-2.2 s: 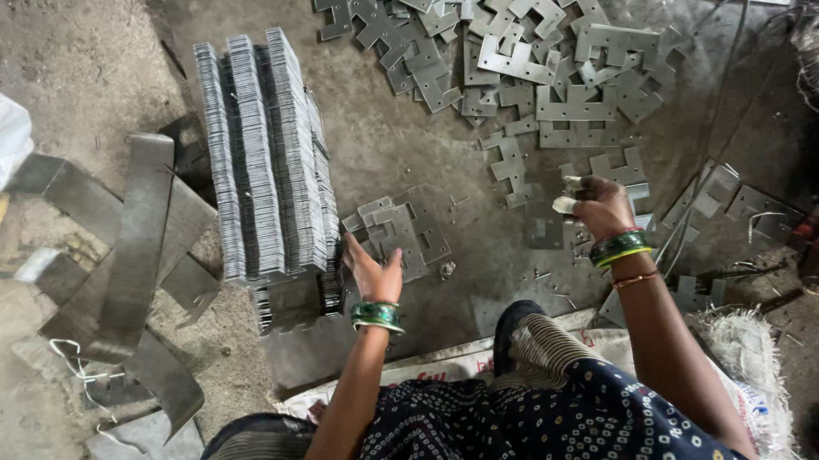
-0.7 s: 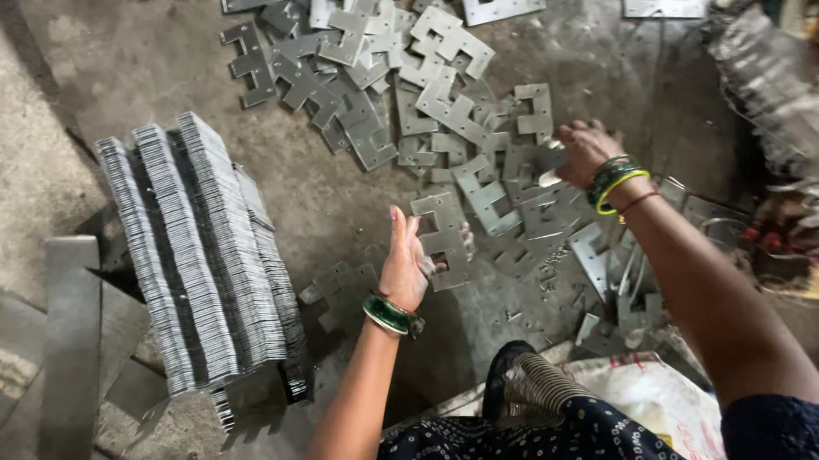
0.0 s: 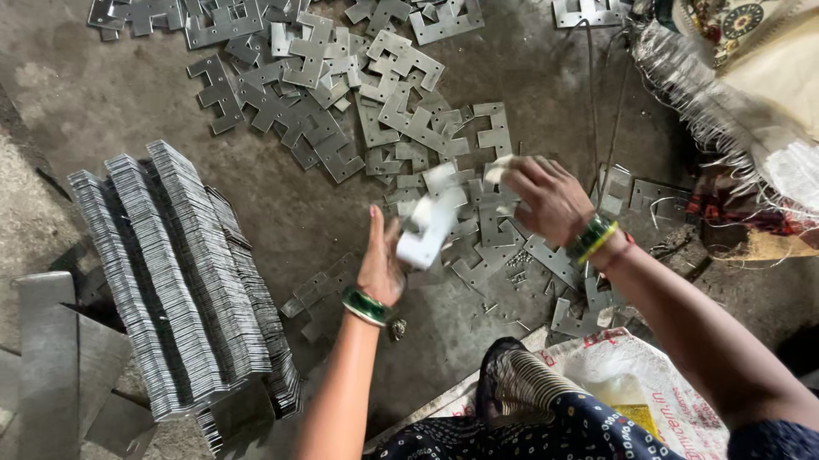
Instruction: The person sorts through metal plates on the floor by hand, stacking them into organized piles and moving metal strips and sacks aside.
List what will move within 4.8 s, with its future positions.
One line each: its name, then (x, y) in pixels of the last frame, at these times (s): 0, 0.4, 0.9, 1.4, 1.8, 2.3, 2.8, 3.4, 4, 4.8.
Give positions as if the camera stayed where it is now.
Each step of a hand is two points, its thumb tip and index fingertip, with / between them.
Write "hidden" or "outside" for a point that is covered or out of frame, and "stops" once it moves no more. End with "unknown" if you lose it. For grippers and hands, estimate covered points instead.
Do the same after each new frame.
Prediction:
bunch of E-shaped metal plates: (422, 235) (407, 240) (418, 260) (443, 264) (447, 262) (437, 272) (430, 266) (446, 285) (477, 277) (462, 297)
left hand: (374, 209)/(413, 215) (351, 220)/(403, 214) (380, 223)/(409, 225) (396, 220)/(445, 219) (409, 215)/(462, 226) (424, 237)/(453, 240) (415, 231)/(443, 237) (424, 250)/(450, 251) (457, 232)/(498, 245) (440, 261)/(475, 264)
right hand: (518, 207)/(505, 179) (537, 173)/(524, 150) (532, 162)/(529, 136) (551, 214)/(539, 187) (556, 240)/(555, 218) (539, 238)/(541, 227) (602, 217)/(636, 190) (606, 197)/(625, 184) (650, 299)/(634, 264) (672, 235)/(671, 222)

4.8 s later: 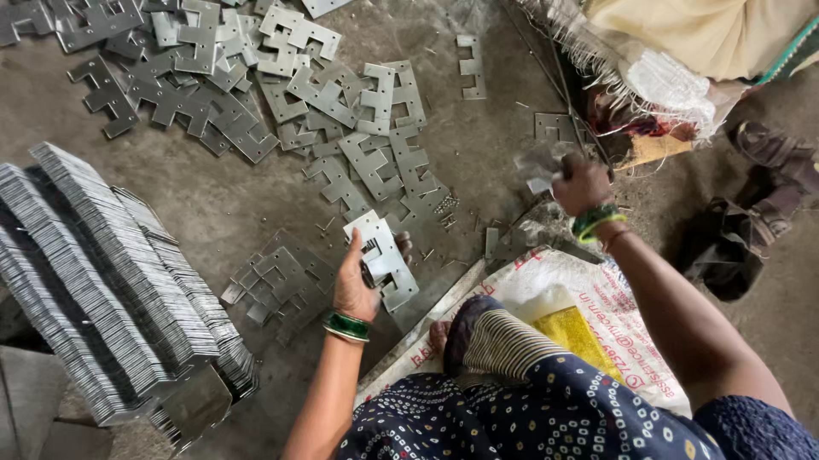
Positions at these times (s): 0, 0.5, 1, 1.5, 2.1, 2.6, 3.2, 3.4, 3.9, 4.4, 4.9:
bunch of E-shaped metal plates: (383, 261) (397, 256) (381, 273) (375, 281) (329, 269) (343, 261) (316, 289) (336, 279) (405, 251) (383, 255) (383, 229)
left hand: (355, 231)/(391, 229) (364, 217)/(405, 217) (335, 228)/(387, 226) (338, 234)/(389, 231) (276, 239)/(342, 220) (313, 241)/(329, 229) (302, 260)/(327, 251) (344, 254)/(351, 244) (407, 262)/(403, 251) (349, 224)/(357, 206) (236, 293)/(209, 265)
right hand: (558, 176)/(557, 166) (514, 240)/(513, 229) (505, 249)/(511, 226) (487, 219)/(479, 201) (402, 173)/(414, 156) (423, 203)/(397, 191) (440, 243)/(433, 230) (460, 187)/(452, 169) (418, 256)/(407, 200) (421, 259)/(415, 225) (404, 232)/(407, 214)

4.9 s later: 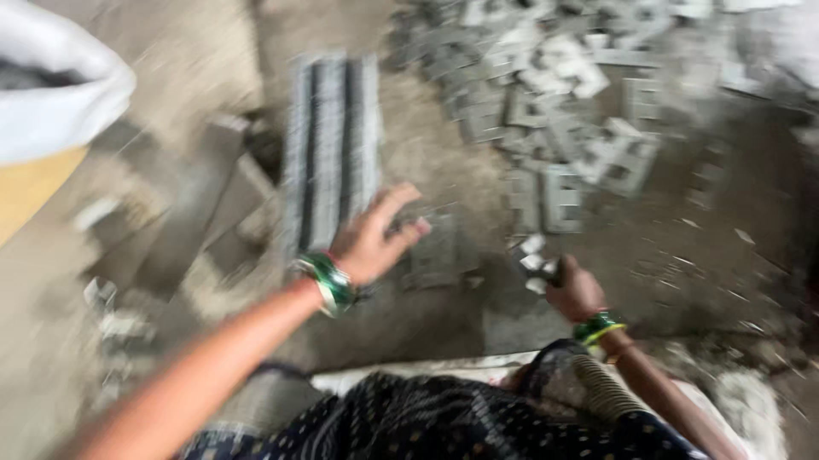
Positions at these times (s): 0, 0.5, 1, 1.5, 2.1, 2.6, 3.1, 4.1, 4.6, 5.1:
bunch of E-shaped metal plates: (537, 264) (308, 270) (325, 265) (317, 288) hidden hidden hidden hidden hidden hidden
bunch of E-shaped metal plates: hidden hidden hidden hidden (466, 204) (463, 161) (479, 185) (488, 204) (492, 203) (479, 192)
left hand: (414, 235)/(407, 202) (266, 237)/(275, 234) (280, 246)/(288, 242) (285, 209)/(271, 182) (460, 220)/(449, 195) (465, 172)/(452, 158) (465, 156)/(476, 166) (441, 194)/(481, 175) (452, 165)/(478, 178) (436, 156)/(469, 169)
right hand: (544, 279)/(555, 267) (357, 280)/(351, 236) (376, 288)/(388, 248) (457, 266)/(453, 232) (554, 210)/(575, 195) (598, 205)/(603, 193) (548, 148)/(558, 127) (577, 164)/(595, 154) (579, 171)/(594, 170) (545, 153)/(573, 131)

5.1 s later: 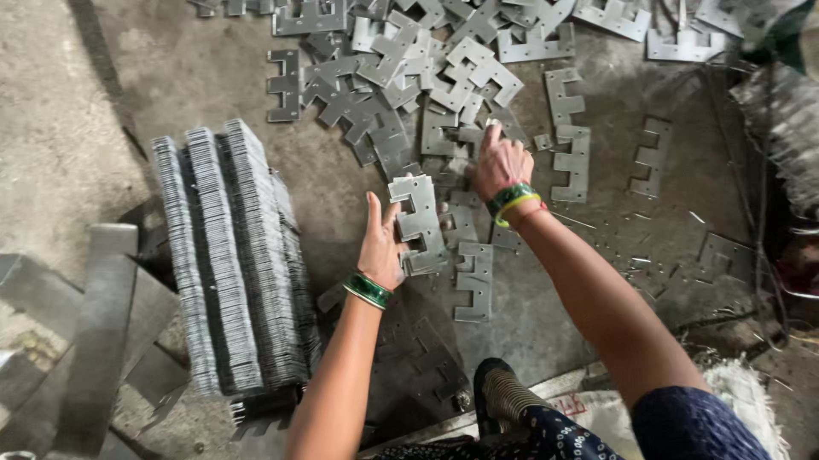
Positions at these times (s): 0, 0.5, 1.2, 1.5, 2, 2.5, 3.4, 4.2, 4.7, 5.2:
bunch of E-shaped metal plates: (418, 225) (395, 220) (391, 245) (391, 251) (410, 274) (420, 271) (406, 266) (416, 253) (422, 268) (433, 277)
left hand: (360, 201)/(402, 200) (339, 199)/(392, 194) (366, 228)/(386, 220) (351, 226)/(397, 221) (369, 247)/(417, 246) (387, 253)/(415, 241) (365, 238)/(416, 236) (355, 237)/(407, 228) (369, 244)/(417, 228) (393, 253)/(400, 246)
right hand: (478, 163)/(502, 133) (447, 198)/(433, 164) (433, 117)/(441, 69) (485, 198)/(480, 150) (525, 220)/(524, 186) (527, 222)/(537, 179) (460, 212)/(444, 200) (498, 216)/(477, 190) (502, 207)/(488, 173) (537, 237)/(572, 206)

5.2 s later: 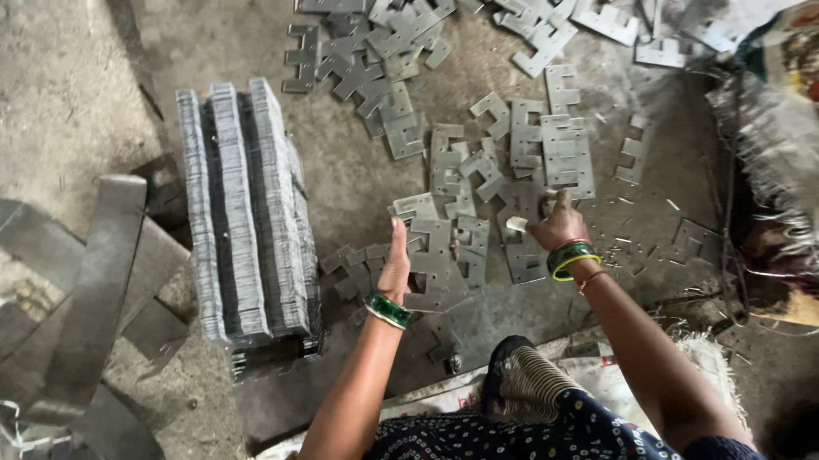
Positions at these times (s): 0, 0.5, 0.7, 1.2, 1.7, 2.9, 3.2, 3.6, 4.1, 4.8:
left hand: (393, 227)/(398, 227) (379, 217)/(377, 210) (370, 227)/(372, 214) (372, 226)/(371, 219) (354, 233)/(403, 212) (403, 221)/(417, 217) (381, 224)/(382, 216) (388, 234)/(407, 231) (410, 238)/(427, 235) (401, 239)/(427, 234)
right hand: (527, 225)/(561, 196) (487, 231)/(504, 196) (499, 198)/(508, 165) (495, 238)/(511, 215) (514, 258)/(529, 235) (531, 191)/(534, 163) (520, 159)/(533, 130) (510, 160)/(512, 142) (569, 180)/(591, 154) (531, 207)/(564, 185)

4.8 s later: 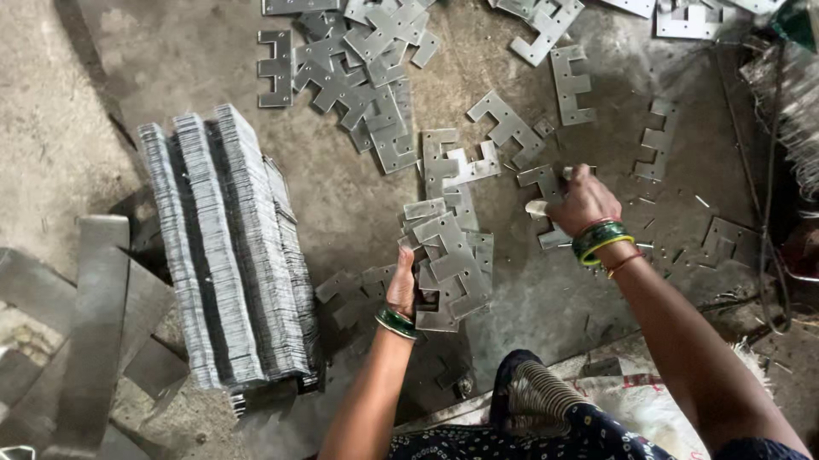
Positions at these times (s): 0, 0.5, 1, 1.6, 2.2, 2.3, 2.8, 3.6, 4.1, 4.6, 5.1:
bunch of E-shaped metal plates: (443, 266) (419, 276) (399, 296) (407, 302) (511, 298) (512, 298) (450, 269) (461, 271) (490, 276) (488, 302) (345, 353)
E-shaped steel plate: (481, 264) (481, 264) (537, 235) hidden hidden hidden hidden hidden hidden hidden hidden
left hand: (402, 249)/(430, 238) (375, 265)/(403, 258) (363, 284)/(393, 280) (381, 293)/(396, 286) (481, 313)/(493, 281) (476, 317)/(489, 264) (458, 221)/(438, 201) (452, 222)/(445, 228) (339, 342)/(337, 302) (210, 379)/(190, 348) (183, 382)/(207, 347)
right hand: (540, 206)/(575, 179) (499, 224)/(533, 189) (547, 224)/(553, 205) (486, 237)/(478, 222) (517, 315)/(541, 271) (507, 317)/(526, 276) (488, 294)/(488, 248) (494, 303)/(498, 259) (504, 294)/(509, 264) (465, 313)/(489, 286) (365, 395)/(372, 313)

